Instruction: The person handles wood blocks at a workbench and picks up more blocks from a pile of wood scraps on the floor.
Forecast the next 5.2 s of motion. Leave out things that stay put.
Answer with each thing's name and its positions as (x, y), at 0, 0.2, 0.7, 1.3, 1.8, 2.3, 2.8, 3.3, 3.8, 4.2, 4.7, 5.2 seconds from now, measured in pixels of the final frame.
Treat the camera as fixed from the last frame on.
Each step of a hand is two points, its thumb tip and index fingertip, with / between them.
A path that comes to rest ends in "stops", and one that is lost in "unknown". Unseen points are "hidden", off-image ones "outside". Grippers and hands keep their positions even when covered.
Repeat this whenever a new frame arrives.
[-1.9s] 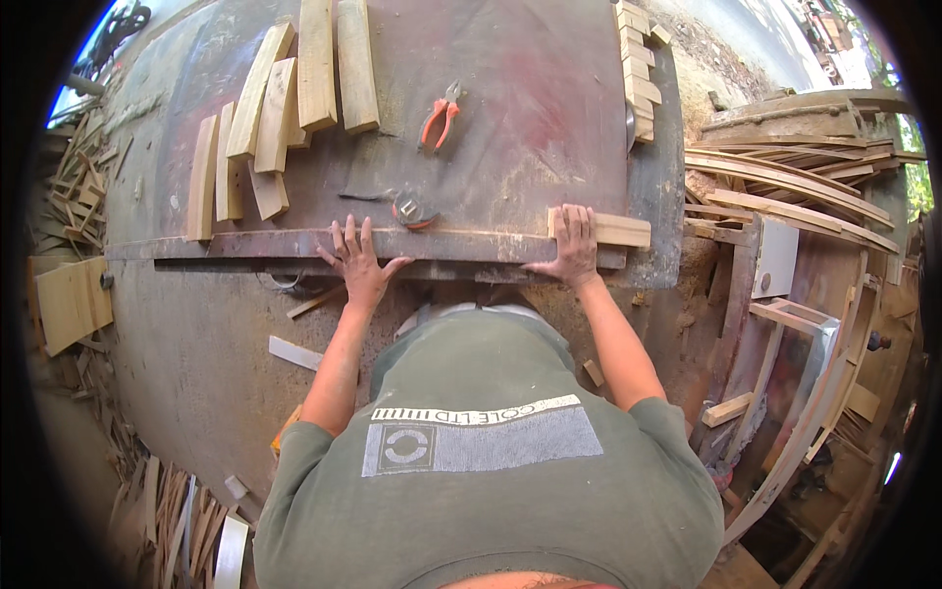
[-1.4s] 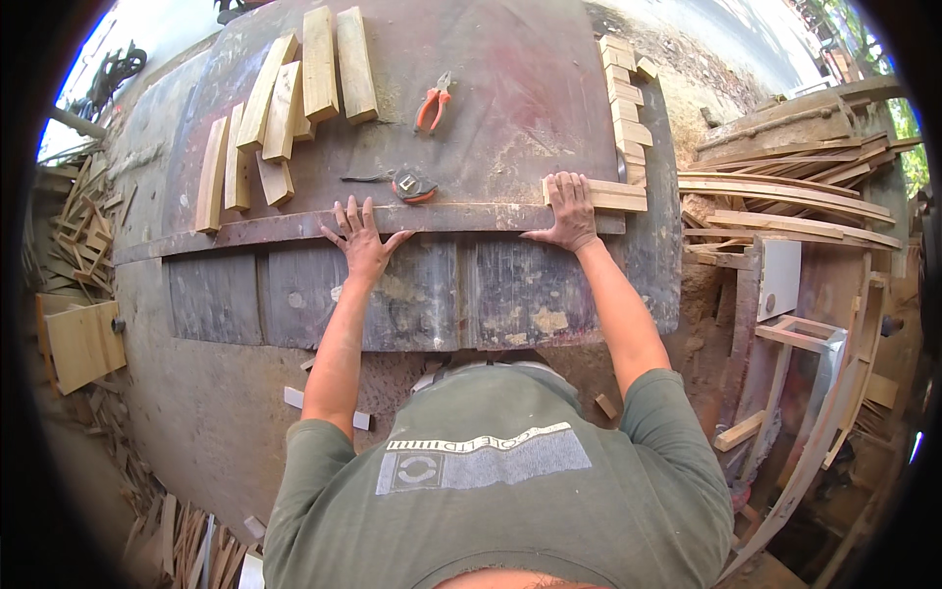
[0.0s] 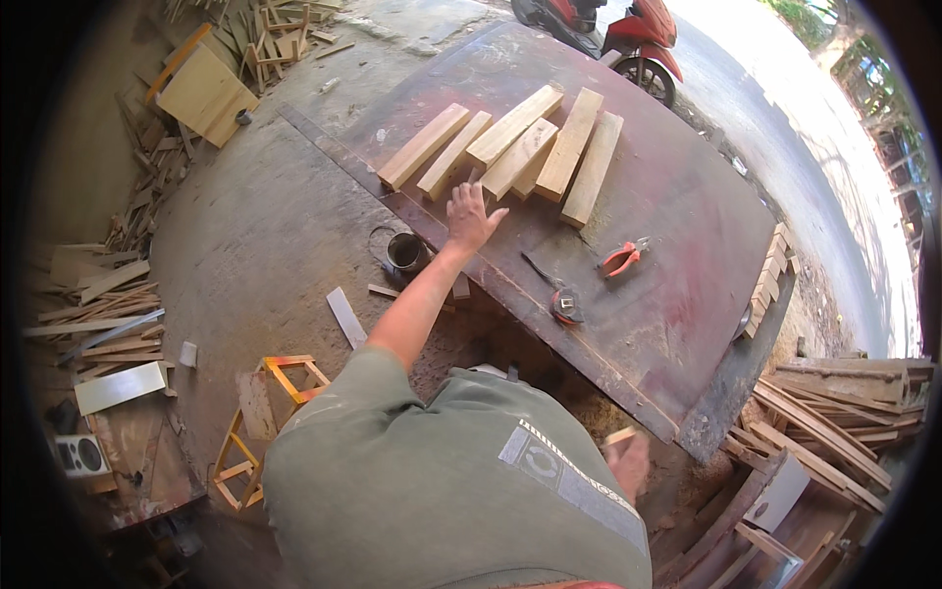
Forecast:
short wood block: (518, 159) (510, 160) (594, 276) (684, 409) (677, 401) (680, 396) (679, 391) (665, 392) (572, 520) hidden hidden hidden
short wood block: (528, 175) (528, 175) (528, 175) (528, 175) (528, 175) (528, 175) (528, 175) (528, 175) (528, 175) (420, 237) (528, 405) (622, 448)
reddish sliding saw table top: (596, 228) (596, 228) (596, 228) (596, 228) (614, 230) (624, 212) (632, 211) (591, 203) (548, 272) stops
left hand: (507, 212)/(481, 189) (501, 196)/(474, 182) (553, 330)/(560, 316) (514, 335)/(515, 282) (522, 333)/(521, 284) (529, 319)/(527, 274) (537, 312)/(532, 269) (536, 318)/(518, 277) (473, 334)/(454, 313) (423, 290)/(390, 268) (484, 472)/(491, 432) (476, 410)/(471, 371)
right hand: (607, 450)/(636, 434) (582, 494)/(597, 492) (613, 366)/(644, 347) (661, 409)/(676, 383) (605, 404)/(655, 375) (608, 387)/(661, 363) (615, 379)/(667, 358) (619, 381)/(660, 360) (560, 519)/(593, 511) (519, 552)/(535, 552) (534, 468)/(559, 446) (595, 468)/(620, 449)

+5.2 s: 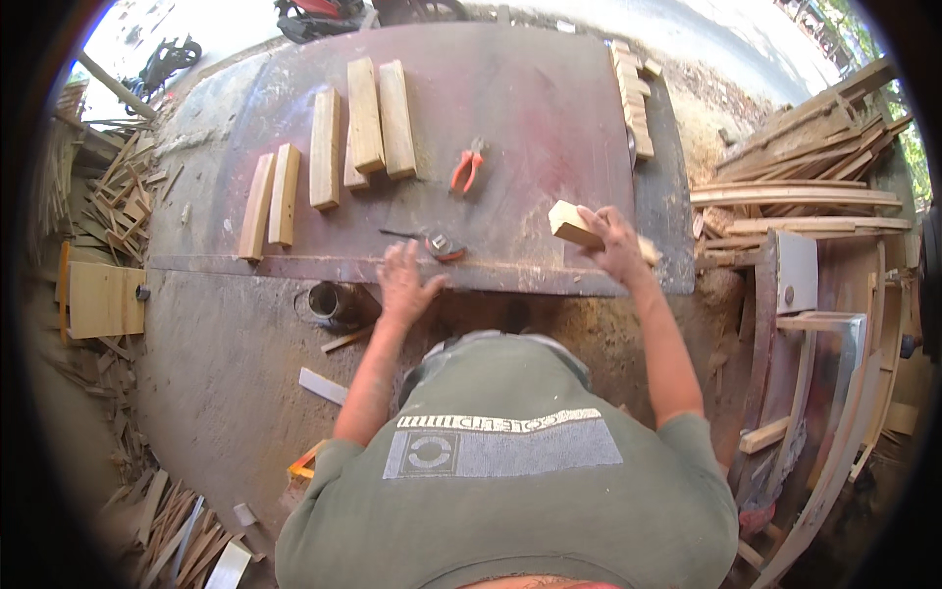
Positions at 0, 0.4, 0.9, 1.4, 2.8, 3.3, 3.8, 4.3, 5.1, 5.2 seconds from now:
short wood block: (601, 236) (619, 259) (612, 266) (614, 245) (594, 331) hidden hidden hidden hidden hidden
short wood block with knots: (283, 194) (283, 194) (283, 194) (283, 194) (283, 194) (288, 264) (412, 279) (631, 313) (621, 330) (621, 329)
reddish sliding saw table top: (442, 147) (442, 147) (456, 161) (451, 135) (427, 224) (436, 210) (436, 210) (436, 210) (446, 212) (446, 213)
left hand: (442, 280)/(411, 242) (417, 276)/(394, 251) (424, 292)/(394, 255) (425, 274)/(397, 241) (402, 342)/(385, 338) (290, 303)/(292, 303) (397, 367)/(408, 357) (462, 352)/(443, 331) (433, 363)/(396, 332) (433, 363)/(396, 332)
right hand: (583, 249)/(584, 207) (593, 272)/(593, 238) (544, 301)/(576, 248) (543, 285)/(574, 234) (589, 362)/(591, 335) (601, 449)/(613, 438) (548, 381)/(555, 352) (602, 337)/(603, 310) (554, 367)/(587, 317) (554, 365)/(587, 316)

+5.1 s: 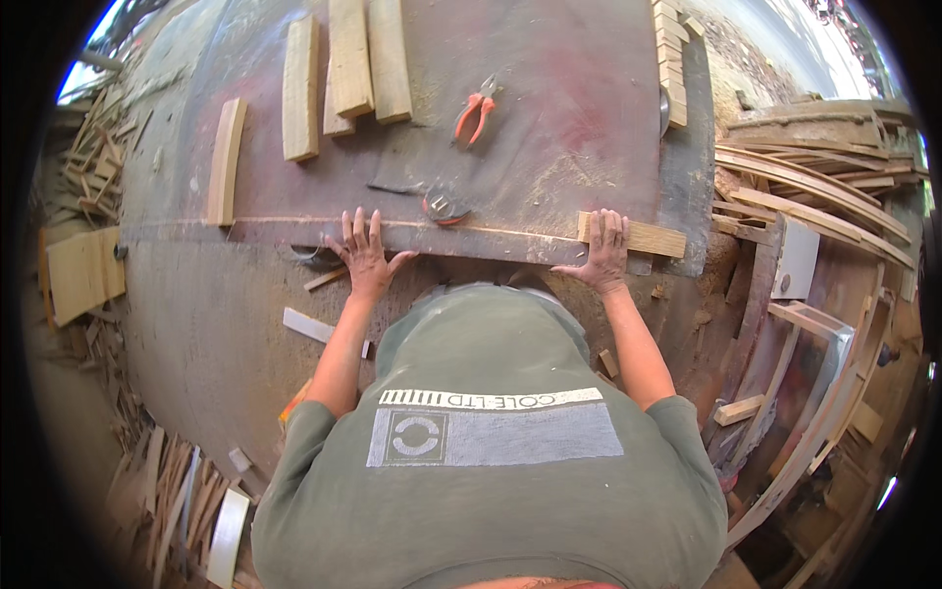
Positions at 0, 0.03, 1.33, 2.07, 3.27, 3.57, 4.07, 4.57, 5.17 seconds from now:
short wood block with knots: (631, 234) (632, 234) (641, 107) hidden hidden hidden hidden hidden hidden
reddish wood block: (225, 162) (225, 162) (225, 162) (249, 116) (647, 154) (644, 149) (648, 88) (647, 40) (633, 42)
reddish sliding saw table top: (446, 97) (445, 99) outside (454, 67) (454, 67) (454, 67) (472, 17) outside outside
left hand: (414, 253)/(376, 212) (414, 253)/(376, 212) (430, 101)/(395, 77) (272, 149)/(239, 155) (416, 176)/(388, 129) (419, 179)/(390, 131) (429, 117)/(402, 79) (441, 61)/(417, 33) (457, 43)/(421, 29)
right hand: (554, 269)/(597, 211) (554, 267)/(597, 210) (566, 121)/(595, 73) (625, 322)/(629, 309) (618, 176)/(615, 142) (595, 190)/(607, 139) (571, 137)/(603, 89) (573, 81)/(600, 39) (583, 71)/(604, 33)

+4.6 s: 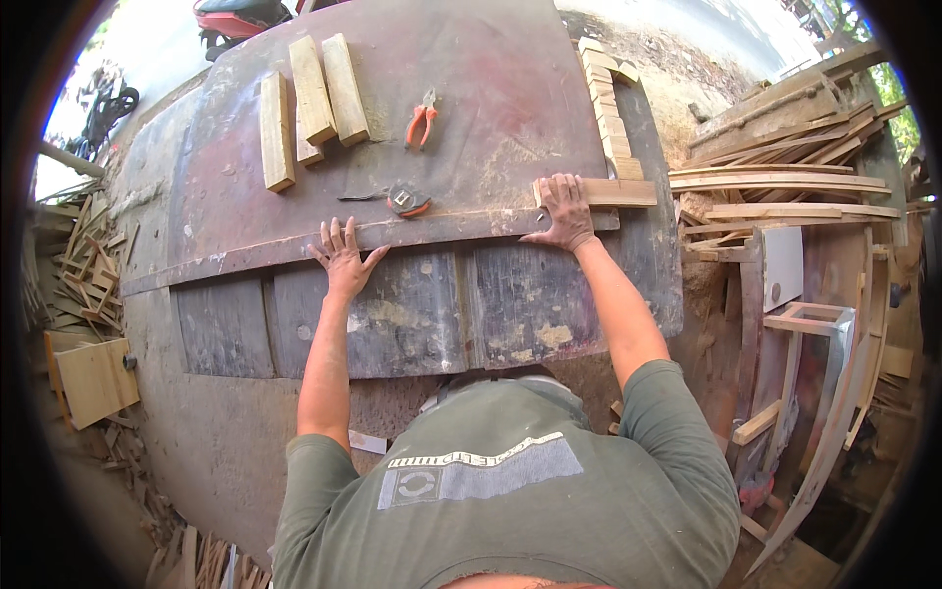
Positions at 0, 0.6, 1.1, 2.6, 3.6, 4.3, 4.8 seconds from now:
reddish wood block: (595, 193) (580, 195) (577, 383) hidden hidden hidden hidden
long wood block: (275, 131) (275, 131) (275, 131) (469, 245) (628, 299) (617, 315) (615, 260)
reddish sliding saw table top: (403, 109) (374, 114) (393, 229) (393, 229) (393, 229) (405, 223) (407, 167)
left hand: (386, 250)/(351, 219) (395, 227)/(354, 209) (333, 309)/(298, 300) (471, 422)/(480, 371) (415, 371)/(376, 343) (413, 380)/(367, 351) (408, 327)/(362, 292)
right hand: (523, 239)/(543, 178) (531, 221)/(546, 167) (584, 379)/(593, 344) (465, 360)/(483, 300) (642, 317)/(628, 289) (542, 377)/(562, 320) (530, 316)/(557, 259)

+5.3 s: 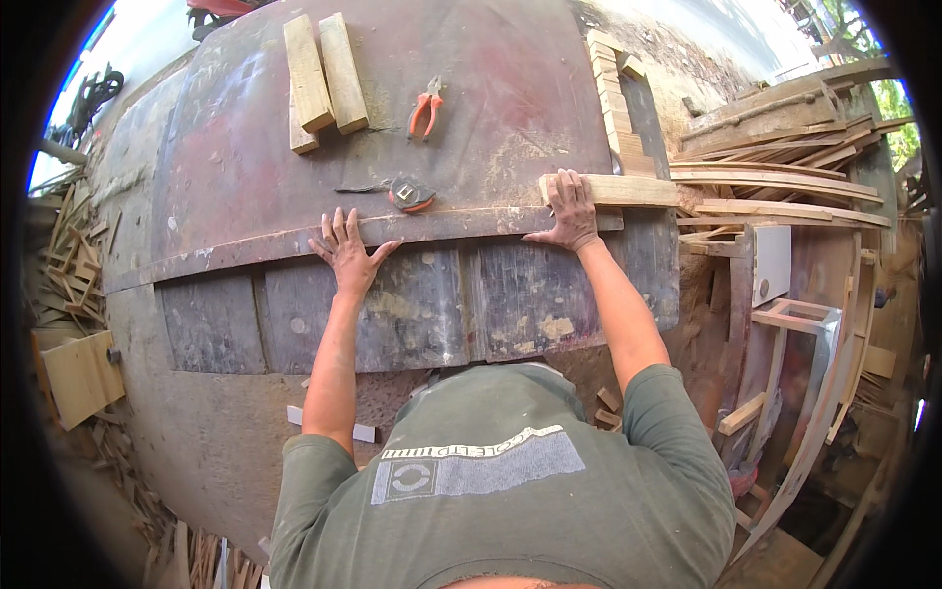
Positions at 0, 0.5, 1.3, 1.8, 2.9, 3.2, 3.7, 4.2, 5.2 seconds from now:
long wood block: (608, 190) (605, 174) (618, 290) (614, 284) (594, 361) hidden hidden hidden hidden
long wood block: (306, 72) (306, 72) (306, 72) (306, 72) (306, 72) (296, 157) (359, 245) (597, 363) (616, 291)
reddish sliding saw table top: (402, 96) (397, 84) (403, 177) (387, 173) (387, 173) (387, 173) (387, 173) (387, 173) (393, 182)
left hand: (395, 245)/(354, 210) (394, 223)/(355, 194) (404, 343)/(359, 315) (593, 330)/(603, 268) (587, 367)/(606, 318) (359, 178)/(300, 180) (372, 313)/(373, 269) (475, 358)/(451, 316) (399, 340)/(359, 304)
right hand: (525, 238)/(552, 177) (522, 217)/(546, 158) (547, 328)/(574, 279) (665, 295)/(663, 258) (599, 389)/(621, 356) (600, 452)/(617, 443) (565, 388)/(577, 365) (577, 337)/(577, 275) (580, 299)/(569, 257)

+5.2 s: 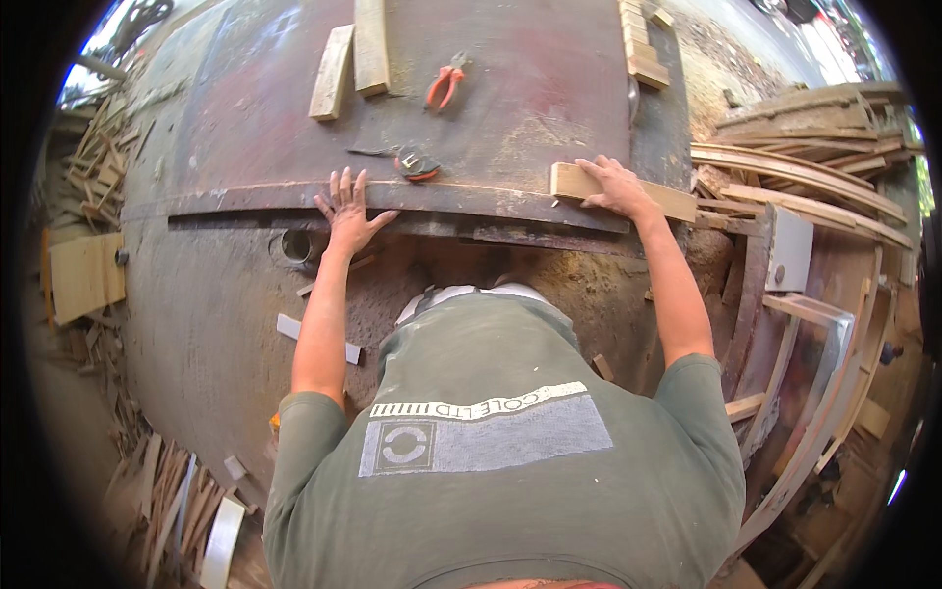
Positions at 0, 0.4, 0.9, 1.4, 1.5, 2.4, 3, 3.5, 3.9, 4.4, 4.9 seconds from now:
long wood block: (624, 191) (626, 189) (621, 185) (624, 181) (624, 182) (629, 169) (656, 221) (636, 221) (647, 210) (633, 357) hidden
long wood block: (369, 37) (369, 37) (369, 37) (369, 37) (369, 37) (369, 37) (369, 37) (369, 37) (369, 37) (369, 37) (401, 47)
small wood offcut: hidden hidden hidden hidden hidden hidden (721, 202) (677, 244) (785, 254) hidden hidden
reddish sliding saw table top: (419, 71) (429, 68) (425, 66) (422, 59) (422, 58) (424, 41) (420, 75) stops
left hand: (392, 217)/(360, 172) (391, 215)/(361, 172) (405, 217)/(366, 171) (406, 213)/(365, 168) (406, 213)/(365, 168) (405, 188)/(362, 155) (565, 255)/(566, 188) (610, 234)/(623, 198) (624, 228)/(644, 192) (523, 125)/(495, 87) (408, 83)/(371, 87)
right hand: (587, 206)/(580, 162) (550, 217)/(580, 158) (536, 222)/(575, 163) (534, 213)/(572, 157) (534, 212)/(571, 156) (532, 194)/(571, 137) (698, 257)/(716, 213) (695, 262)/(696, 244) (779, 284)/(807, 259) (625, 387)/(650, 370) (609, 374)/(626, 362)

